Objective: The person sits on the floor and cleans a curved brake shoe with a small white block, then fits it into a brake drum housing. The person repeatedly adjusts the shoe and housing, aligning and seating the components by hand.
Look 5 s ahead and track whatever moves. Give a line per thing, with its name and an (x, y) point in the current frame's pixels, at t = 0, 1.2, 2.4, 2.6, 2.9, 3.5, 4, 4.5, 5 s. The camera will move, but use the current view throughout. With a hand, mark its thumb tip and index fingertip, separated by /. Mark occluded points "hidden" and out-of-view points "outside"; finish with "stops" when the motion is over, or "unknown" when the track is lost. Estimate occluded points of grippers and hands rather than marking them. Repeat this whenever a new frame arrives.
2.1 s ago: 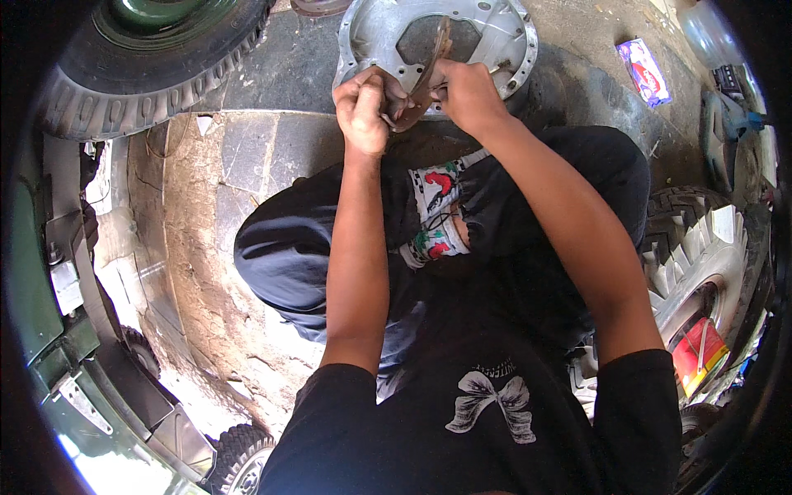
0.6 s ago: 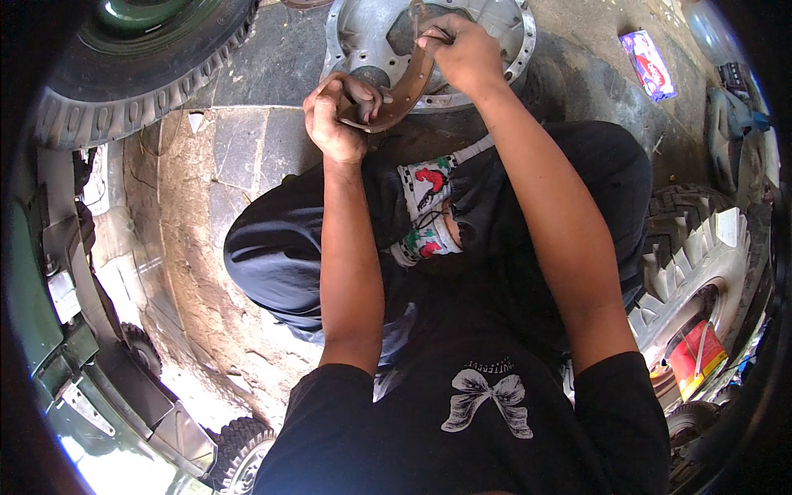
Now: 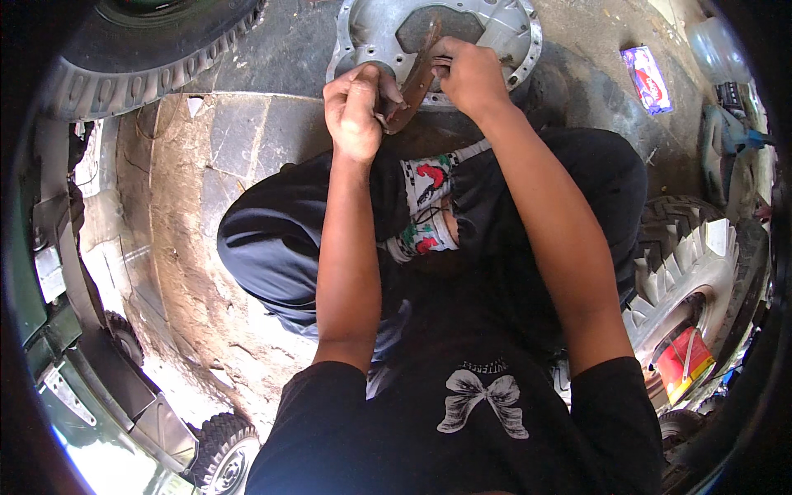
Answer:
small folded piece of sandpaper: (439, 59) (436, 82) (428, 95) (427, 98) (423, 102) (418, 102) (425, 101) (427, 100) (434, 91)
left hand: (364, 68)/(392, 97) (380, 50)/(407, 80) (372, 58)/(400, 85) (368, 65)/(397, 87) (369, 61)/(392, 82) (377, 63)/(385, 90) (379, 60)/(386, 86) (385, 59)/(393, 87) (381, 51)/(389, 80)
right hand: (437, 69)/(435, 56) (435, 87)/(435, 76) (417, 107)/(423, 86) (415, 107)/(420, 90) (409, 113)/(415, 99) (412, 111)/(414, 99) (418, 107)/(417, 92) (426, 104)/(423, 91) (431, 116)/(426, 104)

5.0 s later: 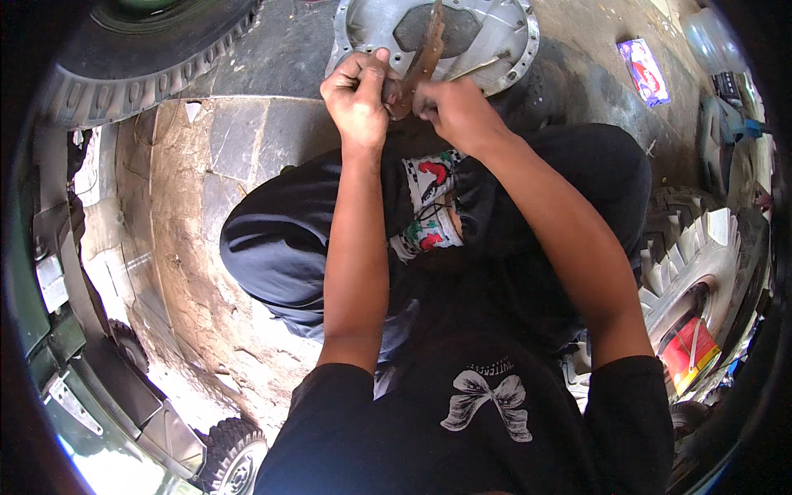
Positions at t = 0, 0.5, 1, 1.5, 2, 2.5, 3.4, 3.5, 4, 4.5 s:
rusty curved brake shoe: (410, 89) (409, 92) (407, 92) (404, 88) (408, 89) (405, 86) (408, 82) (409, 87) (398, 94) (390, 105)
small folded piece of sandpaper: (432, 89) (438, 80) (434, 86) (426, 89) (433, 86) (425, 86) (424, 90) (432, 99) (445, 36) (436, 35)
left hand: (378, 50)/(387, 79) (381, 60)/(391, 86) (383, 58)/(392, 85) (380, 56)/(388, 81) (385, 58)/(392, 85) (380, 61)/(387, 87) (379, 57)/(386, 85) (373, 61)/(381, 88) (325, 62)/(344, 80) (303, 62)/(318, 82)
right hand: (430, 114)/(424, 102) (424, 87)/(426, 76) (423, 89)/(424, 79) (416, 100)/(421, 87) (420, 94)/(421, 84) (417, 94)/(428, 72) (409, 102)/(424, 90) (413, 108)/(428, 97) (416, 37)/(434, 25) (413, 38)/(424, 27)

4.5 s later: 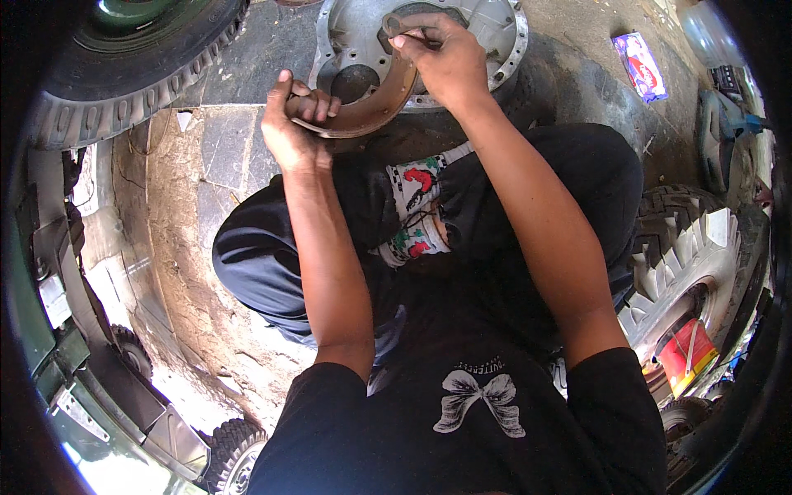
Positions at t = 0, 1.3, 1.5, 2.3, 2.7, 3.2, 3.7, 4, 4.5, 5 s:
rusty curved brake shoe: (374, 113) (361, 127) (363, 130) (367, 131) (367, 129) (364, 122) (372, 119) (369, 124) stops
small folded piece of sandpaper: (420, 37) (426, 79) (427, 85) (427, 99) (430, 87) (436, 78) (443, 69) (441, 79) (434, 59) (438, 94)
left hand: (282, 74)/(299, 93) (279, 90)/(293, 87) (290, 87)/(299, 88) (318, 78)/(309, 86) (308, 75)/(320, 72) (302, 88)/(317, 76) stops
right hand: (395, 41)/(407, 29) (402, 97)/(413, 87) (407, 100)/(413, 89) (403, 114)/(410, 106) (406, 100)/(411, 95) (416, 87)/(422, 83) (425, 80)/(432, 69) (425, 95)/(432, 87) (420, 69)/(429, 58) (432, 99)/(433, 87)

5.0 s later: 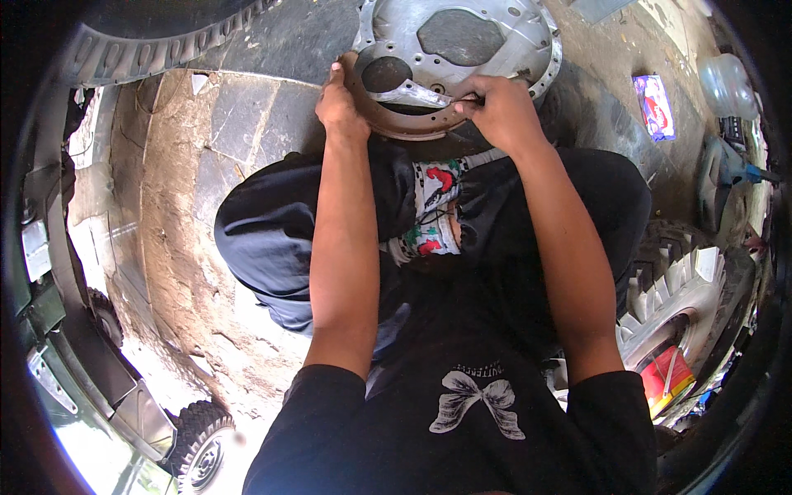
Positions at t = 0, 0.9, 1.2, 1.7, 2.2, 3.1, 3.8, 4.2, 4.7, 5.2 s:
rusty curved brake shoe: (389, 123) (404, 125) (405, 123) (401, 121) (403, 123) (401, 118) (393, 117) (387, 117) (376, 118) (380, 118)
small folded piece of sandpaper: (469, 100) (468, 103) (468, 99) (463, 96) (475, 94) (479, 101) (480, 104) (477, 104) (460, 96) (457, 89)
left hand: (336, 65)/(348, 60) (373, 87)/(357, 105) (372, 84)/(355, 103) (370, 83)/(355, 103) (369, 83)/(358, 99) (369, 82)/(354, 105) (362, 79)/(356, 100) (357, 82)/(356, 95) stops
right hand: (462, 104)/(464, 92) (453, 111)/(454, 96) (453, 108)/(453, 93) (446, 106)/(450, 93) (459, 98)/(460, 85) (461, 107)/(466, 97) (461, 106)/(470, 97) (456, 109)/(466, 97) (447, 98)/(453, 92) (439, 91)/(447, 84)

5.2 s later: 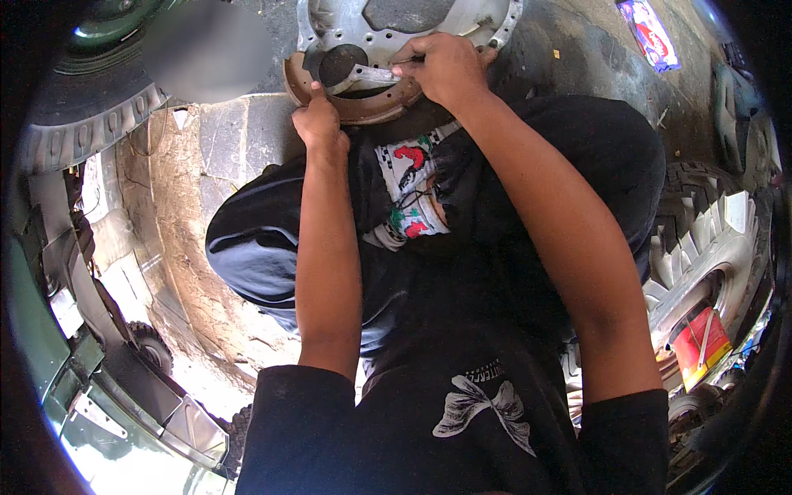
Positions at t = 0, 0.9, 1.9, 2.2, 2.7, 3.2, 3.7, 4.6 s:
rusty curved brake shoe: (349, 109) (321, 111) (316, 216) (332, 225) (358, 212) (350, 136) (361, 133) (360, 133)
small folded piece of sandpaper: (412, 59) (454, 5) outside outside outside outside (410, 32) (394, 65)
left hand: (311, 81)/(321, 91) (263, 105)/(283, 102) (186, 267)/(203, 177) (203, 281)/(210, 183) (222, 318)/(225, 197) (233, 133)/(278, 148) (255, 102)/(307, 113) (282, 98)/(331, 105)
right hand: (393, 68)/(401, 58) outside outside outside outside outside (396, 34)/(400, 28) (391, 76)/(394, 62)

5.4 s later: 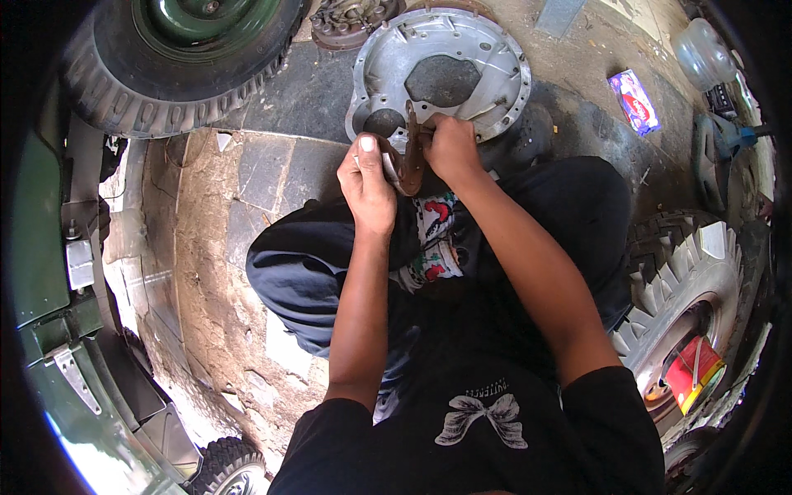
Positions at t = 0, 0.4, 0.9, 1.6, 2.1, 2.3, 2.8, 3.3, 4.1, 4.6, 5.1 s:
small folded piece of sandpaper: (424, 130) (425, 135) (425, 128) (436, 127) (442, 112) (424, 113) (408, 120) (397, 133) (396, 133) (403, 143) (454, 105)
left hand: (360, 139)/(384, 155) (360, 139)/(390, 160) (358, 142)/(389, 164) (356, 149)/(382, 165) (372, 148)/(385, 164) (402, 154)/(387, 156) (386, 144)/(384, 134) (383, 144)/(383, 138) (387, 145)/(384, 144) (385, 141)/(378, 147) (373, 126)/(369, 146)
right hand: (425, 140)/(427, 129) (426, 141)/(430, 134) (427, 136)/(429, 128) (425, 130)/(429, 124) (424, 111)/(425, 113) (410, 114)/(405, 113) (401, 129)/(390, 119) (397, 145)/(389, 130) (397, 137)/(390, 125) (393, 163)/(385, 139) (430, 112)/(432, 102)

